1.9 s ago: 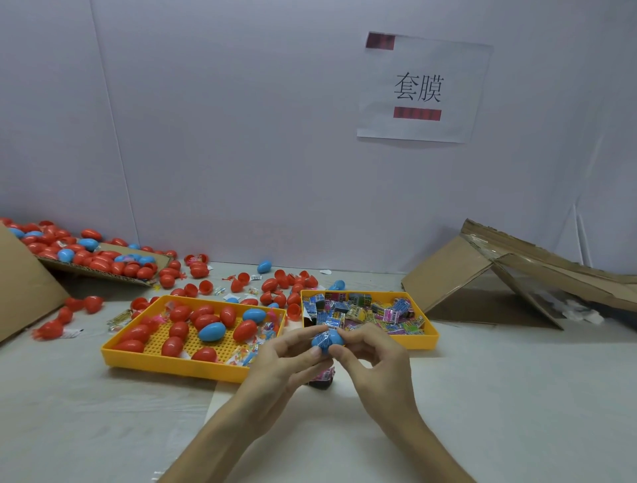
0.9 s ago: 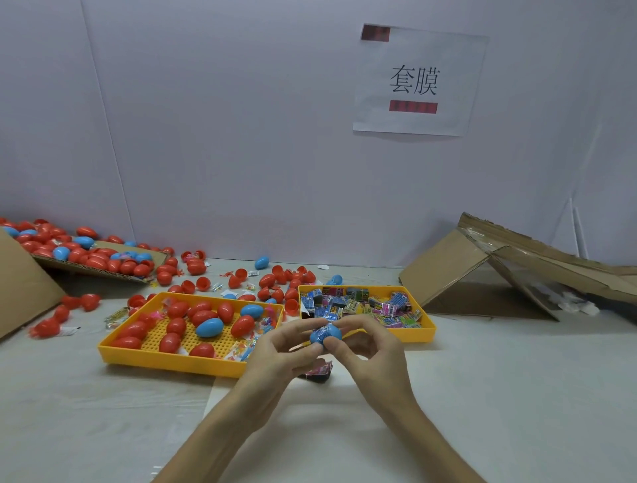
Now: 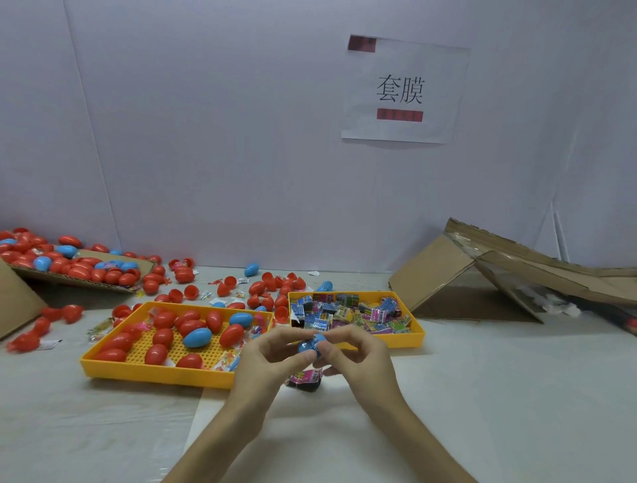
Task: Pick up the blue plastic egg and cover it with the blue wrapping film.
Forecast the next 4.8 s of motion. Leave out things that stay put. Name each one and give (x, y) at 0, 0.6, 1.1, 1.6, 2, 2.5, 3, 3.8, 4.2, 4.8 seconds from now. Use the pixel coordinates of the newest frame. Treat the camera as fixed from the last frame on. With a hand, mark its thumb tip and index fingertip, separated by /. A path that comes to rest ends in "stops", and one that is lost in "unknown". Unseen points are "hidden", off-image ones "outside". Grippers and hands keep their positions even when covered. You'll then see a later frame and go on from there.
blue plastic egg: (312, 348) (315, 346) (311, 347) (312, 348) (312, 351) (316, 354) (319, 358) (320, 350) (321, 356) (318, 345)
blue wrapping film: (314, 346) (315, 344) (311, 345) (314, 346) (316, 353) (320, 355) (322, 358) (319, 350) (321, 355) (316, 344)
right hand: (320, 339)/(319, 336) (321, 340)/(322, 332) (325, 346)/(321, 347) (325, 348)/(324, 345) (327, 353)/(324, 354) (328, 355)/(327, 360) (327, 357)/(329, 361) (330, 336)/(325, 329) (327, 344)/(324, 346) (319, 348)/(319, 326)

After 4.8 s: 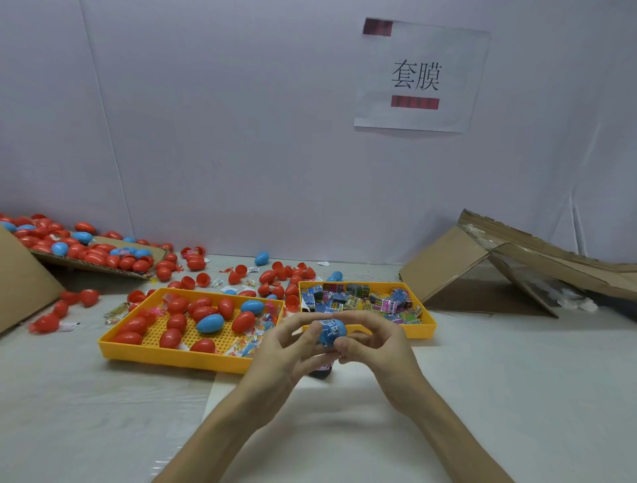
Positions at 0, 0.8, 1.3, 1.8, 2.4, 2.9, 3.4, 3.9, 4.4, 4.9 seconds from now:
blue plastic egg: (330, 333) (348, 439) (360, 408) (327, 345) (327, 329) (329, 332) (328, 333) (331, 331) (326, 330) (330, 336)
blue wrapping film: (328, 332) (354, 432) (362, 407) (329, 343) (331, 326) (333, 329) (331, 327) (332, 323) (326, 322) (330, 327)
left hand: (321, 321)/(331, 316) (334, 337)/(338, 334) (384, 424)/(394, 395) (345, 354)/(334, 327) (332, 337)/(328, 311) (336, 337)/(332, 316) (339, 347)/(331, 314) (336, 334)/(331, 304) (336, 335)/(329, 305) (341, 343)/(334, 310)
right hand: (332, 335)/(331, 314) (333, 330)/(333, 338) (369, 313)/(367, 327) (334, 336)/(338, 329) (340, 331)/(340, 331) (342, 332)/(342, 332) (341, 328)/(335, 316) (343, 325)/(345, 322) (339, 331)/(337, 320) (343, 332)/(345, 336)

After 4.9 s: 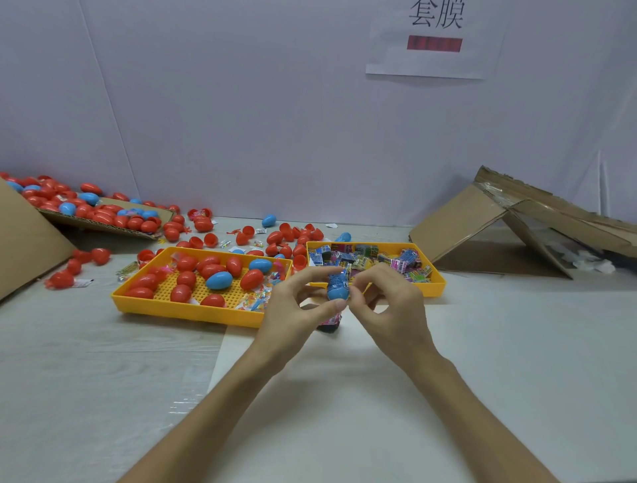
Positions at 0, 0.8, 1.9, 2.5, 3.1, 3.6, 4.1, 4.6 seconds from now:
left hand: (349, 297)/(343, 264) (337, 280)/(344, 263) (334, 280)/(347, 280) (333, 277)/(351, 280) (336, 281)/(355, 290) (328, 273)/(360, 286) (331, 275)/(357, 290) (327, 275)/(355, 296)
right hand: (351, 287)/(353, 291) (347, 286)/(349, 271) (353, 288)/(352, 275) (354, 280)/(348, 267) (355, 283)/(351, 276) (349, 286)/(346, 268) (355, 278)/(349, 271) (345, 291)/(345, 276)

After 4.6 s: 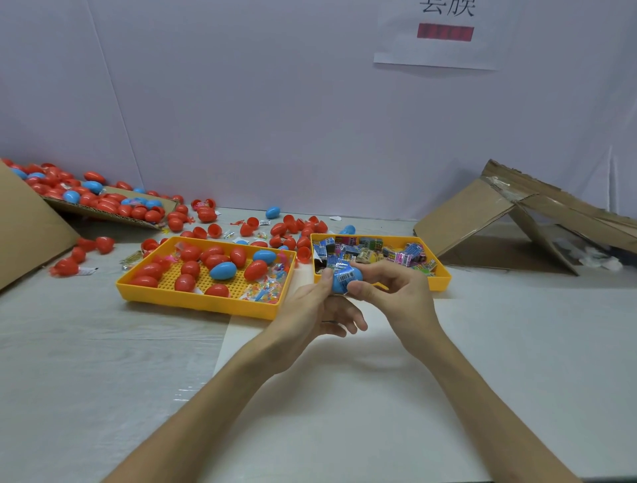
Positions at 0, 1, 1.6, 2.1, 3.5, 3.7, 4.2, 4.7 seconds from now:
left hand: (332, 266)/(360, 288) (331, 262)/(359, 279) (345, 270)/(350, 256) (346, 278)/(351, 259) (334, 266)/(356, 258) (329, 262)/(352, 271) (326, 259)/(341, 257) (340, 273)/(341, 258)
right hand: (350, 282)/(351, 267) (352, 278)/(354, 272) (358, 273)/(357, 274) (361, 275)/(359, 278) (354, 283)/(356, 273) (358, 272)/(353, 272) (341, 285)/(347, 267) (346, 281)/(353, 270)

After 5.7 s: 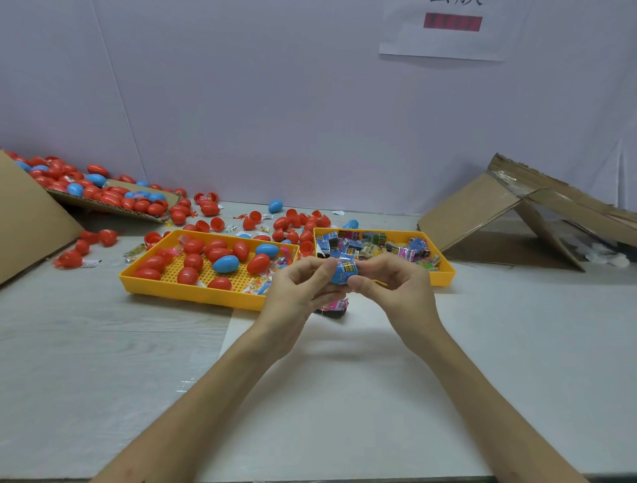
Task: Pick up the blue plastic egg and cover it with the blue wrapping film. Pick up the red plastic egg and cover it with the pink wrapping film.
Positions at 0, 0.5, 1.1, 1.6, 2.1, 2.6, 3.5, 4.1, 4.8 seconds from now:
blue plastic egg: (343, 270) (344, 272) (356, 256) (511, 163) hidden hidden hidden hidden hidden
blue wrapping film: (344, 269) (346, 271) (347, 256) (516, 160) hidden hidden hidden hidden hidden
pink wrapping film: (335, 305) (335, 305) (335, 305) (335, 305) (340, 311) (344, 314) (386, 285) (379, 277) (365, 290)
red plastic egg: (259, 265) (259, 265) (259, 265) (259, 265) (259, 265) (259, 265) (259, 265) (265, 266) (317, 286)
left hand: (334, 258)/(345, 262) (338, 263)/(343, 269) (340, 262)/(335, 239) (320, 308)/(346, 280) (323, 313)/(349, 283) (325, 314)/(343, 284) (264, 270)/(266, 246) (265, 268)/(270, 246) (328, 277)/(340, 286)
right hand: (351, 278)/(355, 266) (346, 280)/(352, 266) (361, 262)/(363, 244) (506, 169)/(484, 173) (377, 319)/(342, 312) (359, 318)/(349, 311) (386, 284)/(385, 272) (373, 285)/(374, 263) (365, 289)/(360, 267)

